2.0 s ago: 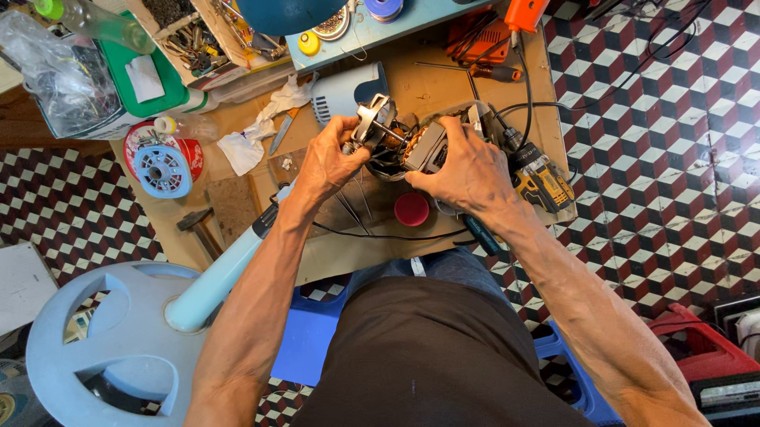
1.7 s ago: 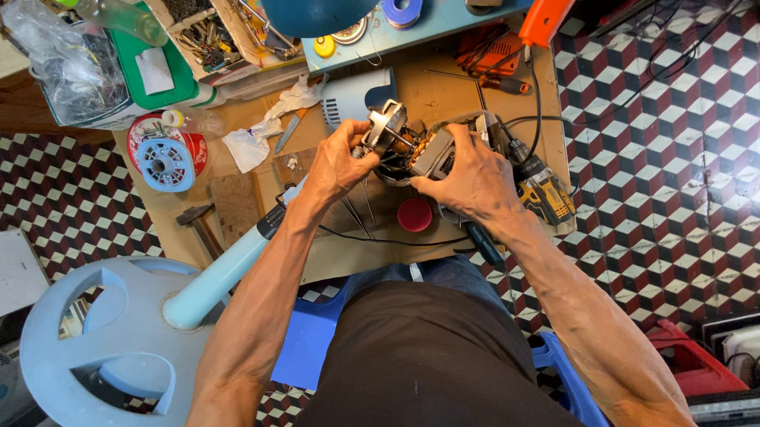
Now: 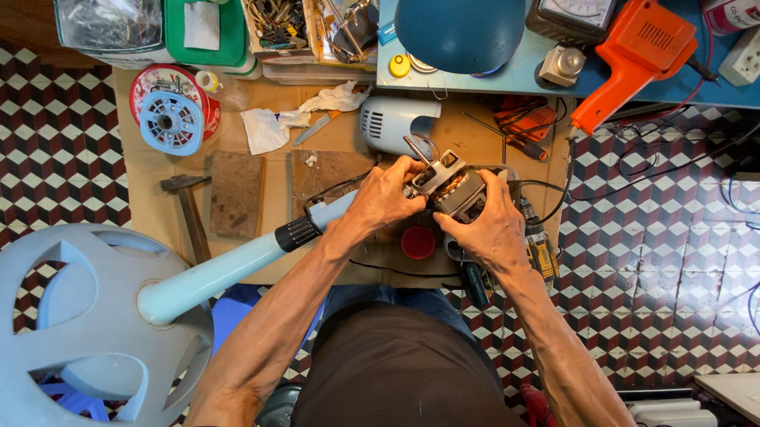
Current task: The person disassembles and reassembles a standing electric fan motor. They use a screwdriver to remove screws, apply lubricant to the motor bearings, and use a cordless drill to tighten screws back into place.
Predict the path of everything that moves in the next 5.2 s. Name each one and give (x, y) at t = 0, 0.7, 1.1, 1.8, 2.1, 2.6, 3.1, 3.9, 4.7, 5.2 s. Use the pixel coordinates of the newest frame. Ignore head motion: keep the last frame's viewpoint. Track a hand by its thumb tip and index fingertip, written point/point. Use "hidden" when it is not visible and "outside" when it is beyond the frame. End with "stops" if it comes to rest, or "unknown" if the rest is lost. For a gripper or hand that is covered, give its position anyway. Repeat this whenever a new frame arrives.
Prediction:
metal motor end cap with rotor shaft: (437, 173) (441, 173) (443, 173) (448, 168) (450, 166) (450, 174) (453, 182) (451, 178) (452, 169) (453, 169)
fan motor body with copper windings: (461, 195) (461, 192) (464, 192) (469, 196) (468, 193) (471, 208) (473, 216) (472, 208) (468, 198) (471, 197)
light blue fan stand with round base: (154, 304) (154, 304) (154, 304) (154, 304) (154, 304) (162, 306) (165, 308) (168, 311) (170, 307) (176, 310)
left hand: (423, 196)/(421, 164) (422, 160)/(417, 160) (447, 194)/(436, 184) (449, 183)/(429, 186) (451, 181)/(433, 185) (455, 198)/(433, 197) (453, 210)/(435, 202) (448, 199)/(438, 190) (446, 186)/(441, 178) (447, 192)/(441, 181)
right hand: (440, 217)/(481, 170) (435, 213)/(478, 165) (437, 213)/(481, 165) (522, 177)/(489, 169) (517, 179)/(488, 172) (499, 179)/(458, 188) (487, 188)/(463, 189) (484, 186)/(471, 169) (473, 185)/(485, 155) (477, 181)/(487, 153)

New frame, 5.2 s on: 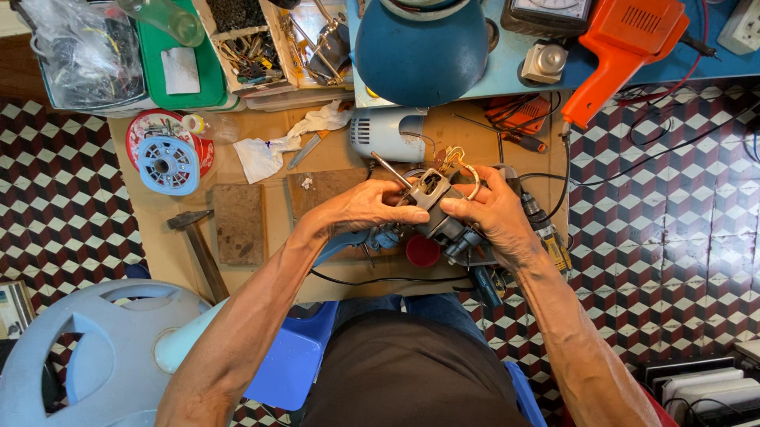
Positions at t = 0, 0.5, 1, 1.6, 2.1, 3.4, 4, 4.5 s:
metal motor end cap with rotor shaft: (427, 190) (427, 189) (425, 186) (429, 190) (430, 187) (432, 226) (440, 223) (433, 215)
fan motor body with copper windings: (448, 217) (446, 216) (445, 213) (447, 217) (449, 216) (455, 241) (465, 247) (451, 199)
light blue fan stand with round base: (173, 351) (172, 351) (167, 348) (174, 353) (176, 358) (128, 379) (95, 366) (123, 359)
left hand: (421, 217)/(419, 201) (418, 220)/(413, 209) (415, 220)/(413, 201) (421, 207)/(414, 211) (429, 204)/(417, 204) (455, 275)/(427, 207) (458, 260)/(443, 198) (431, 203)/(426, 196)
right hand: (449, 204)/(463, 168) (446, 207)/(462, 166) (448, 208)/(458, 162) (447, 209)/(460, 167) (453, 200)/(459, 164) (466, 219)/(466, 211) (504, 207)/(471, 212) (485, 233)/(476, 223)

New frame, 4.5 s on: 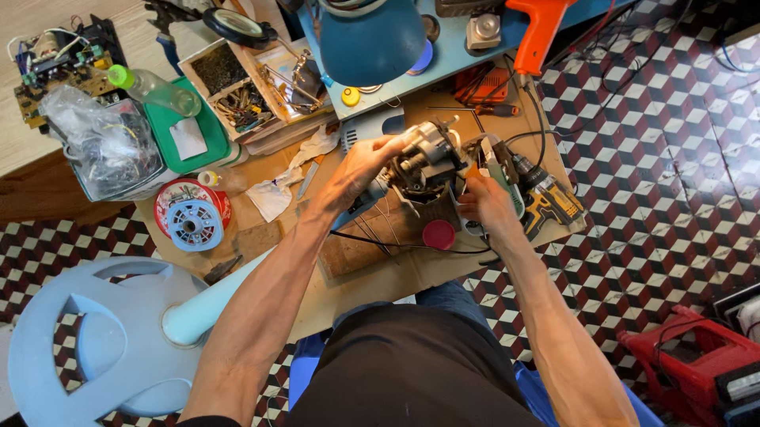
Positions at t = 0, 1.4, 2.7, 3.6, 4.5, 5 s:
metal motor end cap with rotor shaft: (413, 160) (392, 172) (410, 179) (418, 188) (413, 174) (410, 173)
fan motor body with copper windings: (430, 152) (390, 148) (406, 159) (420, 171) (415, 160) (437, 137)
light blue fan stand with round base: (180, 325) (195, 322) (182, 319) (192, 313) (167, 312) (184, 296)
left hand: (403, 142)/(407, 152) (355, 147)/(368, 139) (376, 142)/(387, 165) (401, 152)/(404, 156) (405, 148)/(406, 164) (409, 154)/(406, 168)
right hand: (474, 178)/(467, 179) (402, 193)/(415, 199) (487, 170)/(475, 178) (486, 202)/(480, 207) (399, 141)/(419, 100) (271, 195)/(268, 166)

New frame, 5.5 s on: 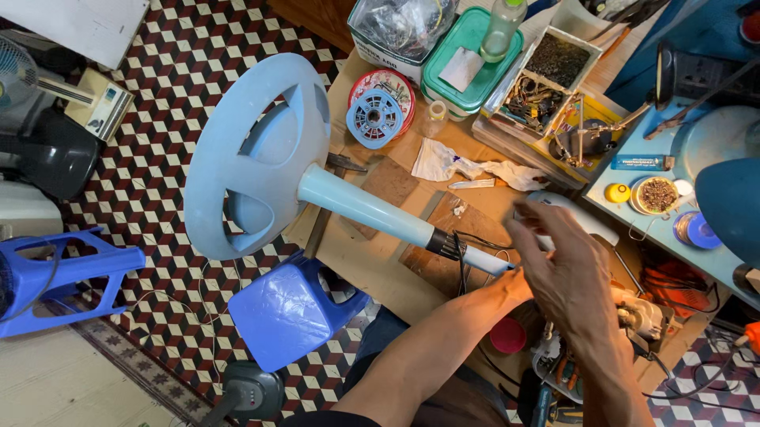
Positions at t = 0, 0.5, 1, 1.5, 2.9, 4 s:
fan motor body with copper windings: (636, 317) (617, 304) (627, 308) (616, 308) (603, 299) (622, 304)
light blue fan stand with round base: (310, 183) (317, 181) (329, 182) (338, 188) (339, 193) (358, 205)
left hand: (598, 297)/(580, 282) (617, 292)/(571, 286) (614, 282)/(586, 279) (609, 283)/(573, 279) (578, 286)/(567, 265) (633, 323)/(600, 284)
right hand: (518, 233)/(527, 211) (706, 341)/(698, 320) (641, 324)/(691, 298) (618, 342)/(639, 286) (611, 337)/(633, 281) (619, 343)/(666, 279)

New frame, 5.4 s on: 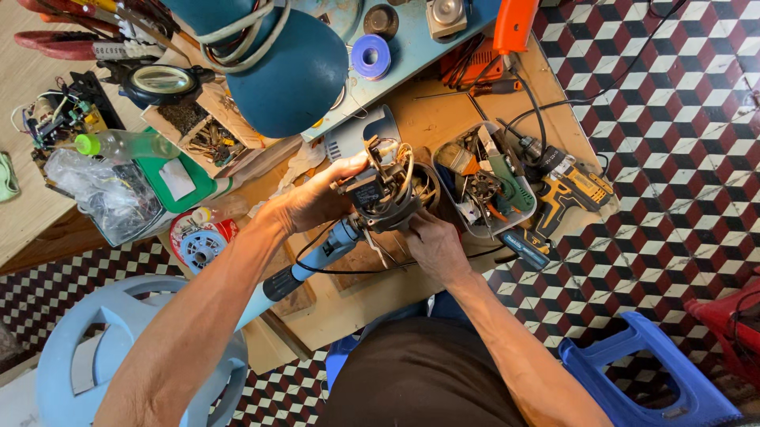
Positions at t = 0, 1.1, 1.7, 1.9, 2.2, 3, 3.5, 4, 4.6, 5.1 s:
metal motor end cap with rotor shaft: (389, 211) (400, 194) (404, 185) (401, 184) (405, 186) (389, 183) stops
fan motor body with copper windings: (384, 184) (401, 174) (407, 165) (407, 162) (413, 162) (392, 186) (391, 164) stops
light blue fan stand with round base: (220, 320) (198, 378) (204, 358) (205, 364) (204, 362) (197, 377) (205, 350) stops
left hand: (360, 159)/(390, 159) (385, 165)/(401, 171) (396, 157)/(398, 149) (396, 161)/(406, 159) (400, 161)/(408, 161) (305, 218)/(303, 203) (180, 249)/(178, 247) (177, 229)/(181, 226) (188, 228)/(187, 225) (177, 230)/(172, 228)
right hand: (404, 224)/(404, 221) (441, 207)/(444, 188) (437, 178)/(436, 157) (430, 174)/(433, 151) (407, 168)/(419, 141) (365, 187)/(374, 154) (225, 268)/(227, 258) (190, 240)/(193, 235) (211, 242)/(221, 235) (205, 249)/(217, 241)

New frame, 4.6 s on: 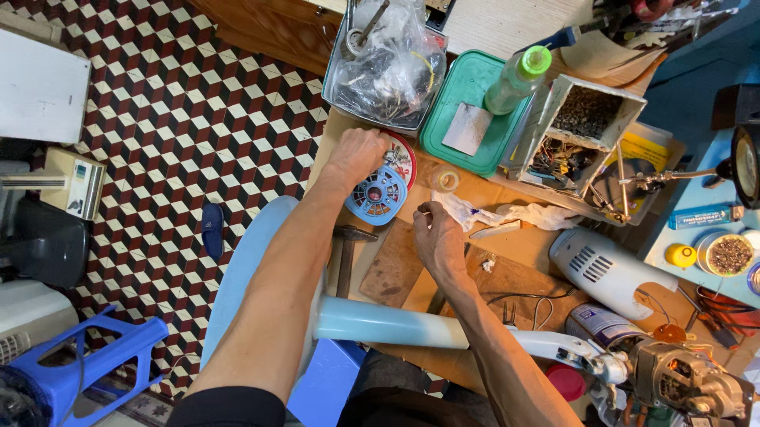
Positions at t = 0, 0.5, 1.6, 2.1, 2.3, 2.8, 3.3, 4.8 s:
left hand: (377, 151)/(377, 147) (383, 155)/(380, 146) (647, 407)/(638, 390) (669, 366)/(662, 336) (669, 364)/(666, 339) (694, 361)/(698, 345) (708, 366)/(708, 351) (623, 357)/(638, 333)
right hand: (418, 214)/(423, 210) (430, 231)/(434, 225) outside (747, 421)/(753, 417) (743, 417)/(750, 413) (733, 422)/(745, 422) (733, 416)/(738, 413) (691, 386)/(695, 386)

